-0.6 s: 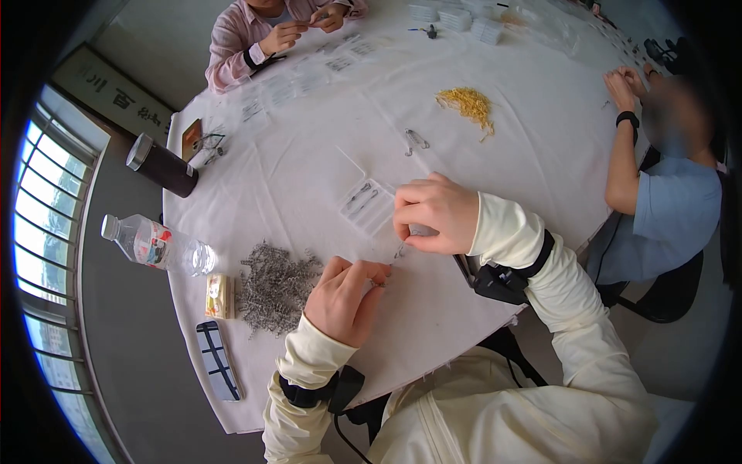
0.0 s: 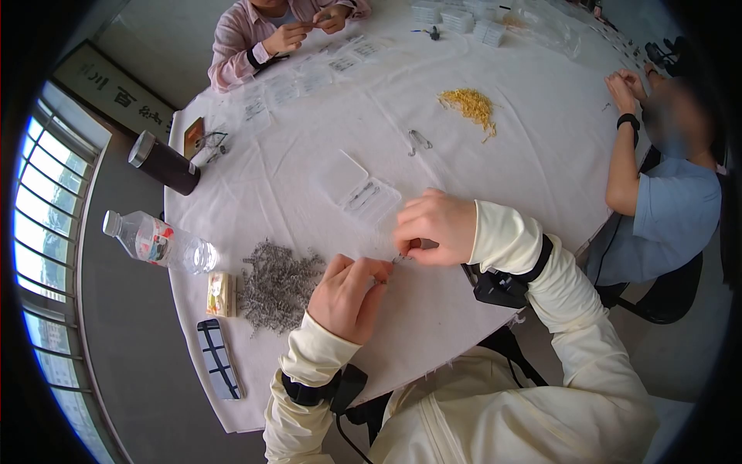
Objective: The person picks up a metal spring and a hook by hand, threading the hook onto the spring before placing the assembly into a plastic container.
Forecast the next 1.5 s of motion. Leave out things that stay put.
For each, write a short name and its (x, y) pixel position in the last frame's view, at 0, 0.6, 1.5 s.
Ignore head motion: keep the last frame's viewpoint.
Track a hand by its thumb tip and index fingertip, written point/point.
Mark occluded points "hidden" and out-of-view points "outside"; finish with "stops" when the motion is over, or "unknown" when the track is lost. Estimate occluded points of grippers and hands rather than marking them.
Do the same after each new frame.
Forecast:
small metal hook: (401, 256) (398, 259) (363, 257)
small metal spring: hidden (389, 262) (356, 256)
right hand: (414, 254)/(413, 252) (411, 252)/(406, 251) (375, 252)/(368, 246)

